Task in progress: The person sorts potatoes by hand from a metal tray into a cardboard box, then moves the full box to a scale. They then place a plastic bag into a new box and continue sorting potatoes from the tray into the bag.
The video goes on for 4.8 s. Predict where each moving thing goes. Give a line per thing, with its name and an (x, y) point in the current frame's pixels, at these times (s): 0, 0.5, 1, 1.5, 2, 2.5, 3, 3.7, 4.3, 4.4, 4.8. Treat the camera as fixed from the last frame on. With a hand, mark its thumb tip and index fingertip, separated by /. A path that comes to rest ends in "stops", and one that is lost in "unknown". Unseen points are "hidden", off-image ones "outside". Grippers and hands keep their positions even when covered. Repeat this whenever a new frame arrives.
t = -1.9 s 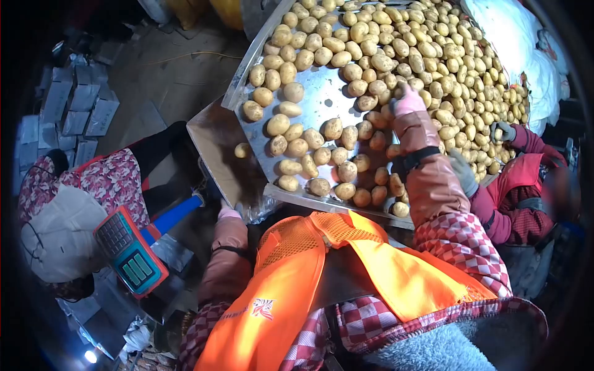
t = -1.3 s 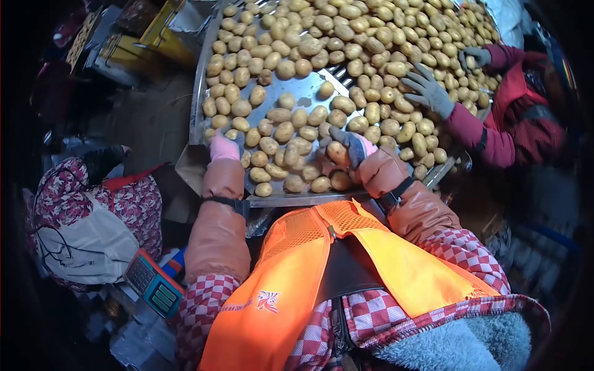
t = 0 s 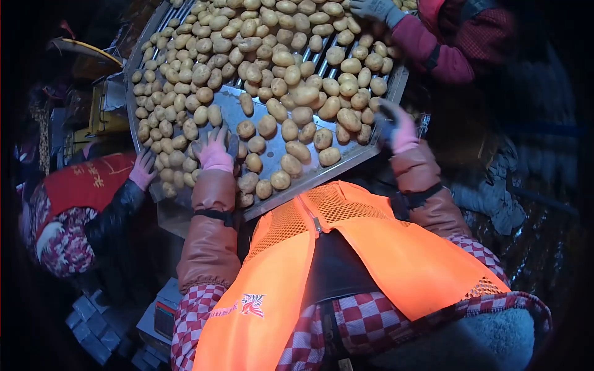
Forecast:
handful of yellow potatoes: hidden hidden (387, 141) (395, 150) hidden hidden hidden hidden hidden hidden hidden
left hand: (238, 141)/(228, 125) (252, 160)/(242, 146) (308, 157)/(306, 149) (364, 150)/(359, 143) (247, 174)/(237, 155) (217, 200)/(209, 187) (211, 177)/(198, 167) (227, 196)/(226, 182) (248, 160)/(252, 141) (248, 159)/(251, 140) (253, 157)/(252, 136)
right hand: (378, 118)/(379, 103) (320, 111)/(319, 91) (397, 123)/(367, 123) (401, 140)/(393, 131) (420, 125)/(413, 119) (269, 137)/(258, 111) (291, 122)/(287, 104) (244, 169)/(238, 163) (313, 137)/(307, 127) (308, 145)/(305, 133) (285, 141)/(281, 131)

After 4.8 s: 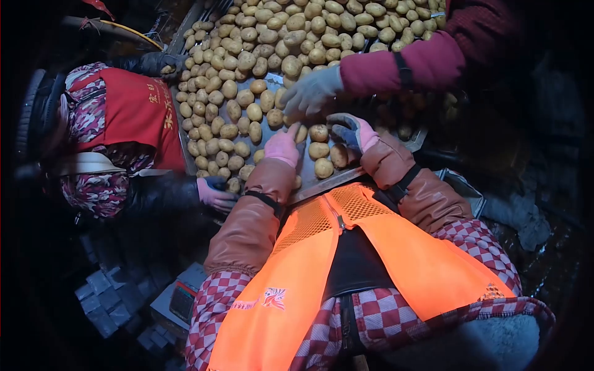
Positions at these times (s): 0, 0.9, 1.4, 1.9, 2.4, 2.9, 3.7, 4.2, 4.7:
blemished yellow potato: hidden hidden hidden hidden hidden hidden (305, 108) (310, 127) (318, 115)
left hand: (295, 145)/(296, 124) (320, 163)/(322, 144) (280, 190)/(277, 176) (258, 180)/(247, 172) (258, 133)/(247, 118) (271, 163)/(264, 152) (279, 131)/(275, 118) (257, 130)/(252, 117) (251, 99)/(231, 91)
right hand: (332, 129)/(327, 119) (424, 125)/(422, 117) (324, 152)/(322, 129) (331, 105)/(336, 78) (319, 147)/(308, 140) (293, 110)/(280, 101) (305, 108)/(299, 99) (307, 120)/(295, 118) (337, 86)/(308, 96)

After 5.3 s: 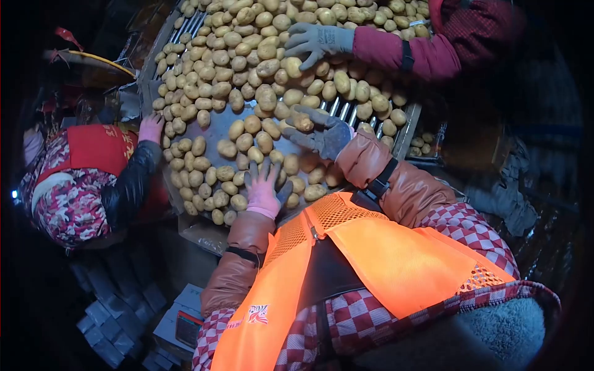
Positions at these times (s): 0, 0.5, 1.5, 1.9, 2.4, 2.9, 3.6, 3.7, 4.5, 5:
blemished yellow potato: (303, 122) (372, 110) hidden hidden hidden hidden hidden hidden hidden hidden
left hand: (287, 184)/(276, 160) (286, 167)/(274, 147) (224, 222)/(212, 207) (249, 198)/(248, 181) (232, 186)/(233, 182) (228, 145)/(215, 134) (270, 161)/(262, 148) (253, 170)/(243, 162) (280, 169)/(279, 154) (233, 205)/(227, 197)
right hand: (309, 120)/(295, 109) (389, 100)/(381, 106) (311, 155)/(314, 144) (272, 166)/(265, 146) (279, 168)/(269, 153) (276, 169)/(271, 175) (437, 178)/(430, 184) (449, 191)/(448, 193) (297, 161)/(290, 153) (264, 125)/(262, 107)

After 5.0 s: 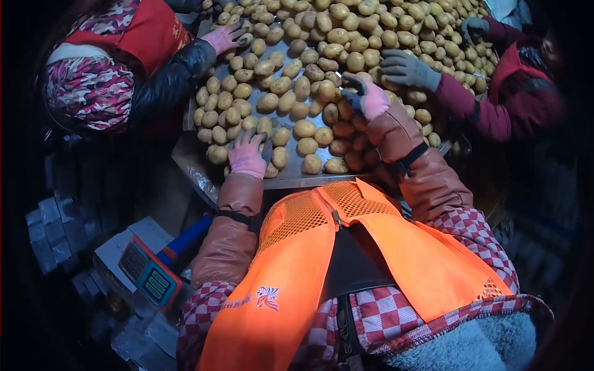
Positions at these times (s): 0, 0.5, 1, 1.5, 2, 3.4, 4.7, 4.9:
left hand: (265, 147)/(262, 136) (253, 142)/(250, 129) (271, 133)/(268, 114) (266, 85)/(274, 72) (326, 128)/(323, 105) (268, 145)/(260, 131) (266, 150)/(256, 135) (307, 162)/(303, 142)
right hand: (342, 91)/(345, 76) (327, 101)/(318, 85) (324, 115)/(314, 97) (309, 126)/(297, 111) (348, 120)/(332, 121) (371, 157)/(381, 131) (378, 146)/(379, 135) (362, 141)/(362, 131)

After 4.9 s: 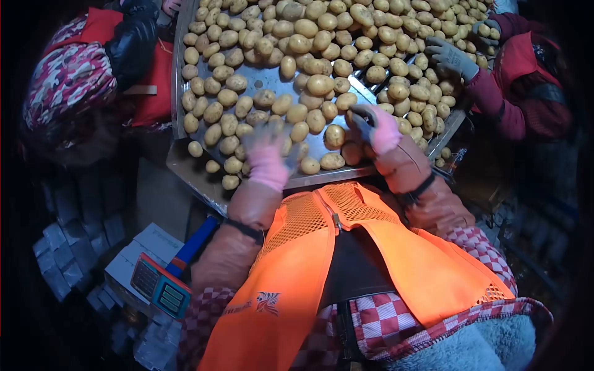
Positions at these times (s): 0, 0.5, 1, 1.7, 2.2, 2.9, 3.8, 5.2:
handful of yellow potatoes: hidden hidden hidden hidden hidden (373, 121) (380, 135) hidden
left hand: (296, 150)/(289, 127) (256, 143)/(245, 131) (247, 152)/(244, 137) (263, 138)/(269, 122) (274, 119)/(268, 113) (327, 73)/(318, 53) (379, 141)/(369, 103) (239, 139)/(237, 130)
right hand: (354, 117)/(354, 108) (342, 85)/(339, 72) (338, 95)/(332, 85) (359, 118)/(357, 109) (346, 99)/(346, 92) (373, 93)/(357, 103) (389, 116)/(365, 114) (337, 116)/(342, 89)

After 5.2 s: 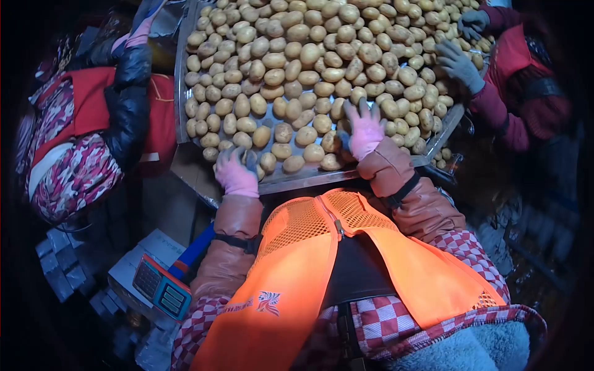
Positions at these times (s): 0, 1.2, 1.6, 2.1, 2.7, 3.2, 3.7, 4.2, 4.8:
left hand: (250, 156)/(246, 148) (270, 115)/(278, 100) (303, 112)/(298, 95) (329, 116)/(326, 102) (285, 112)/(271, 91) (317, 158)/(316, 138) (279, 123)/(282, 104) (252, 137)/(242, 124) (252, 145)/(243, 131)
right hand: (341, 132)/(346, 104) (340, 135)/(338, 125) (345, 107)/(326, 109) (370, 99)/(338, 101) (457, 214)/(450, 209) (377, 133)/(379, 121) (312, 164)/(304, 142) (333, 106)/(336, 77) (355, 117)/(352, 92)

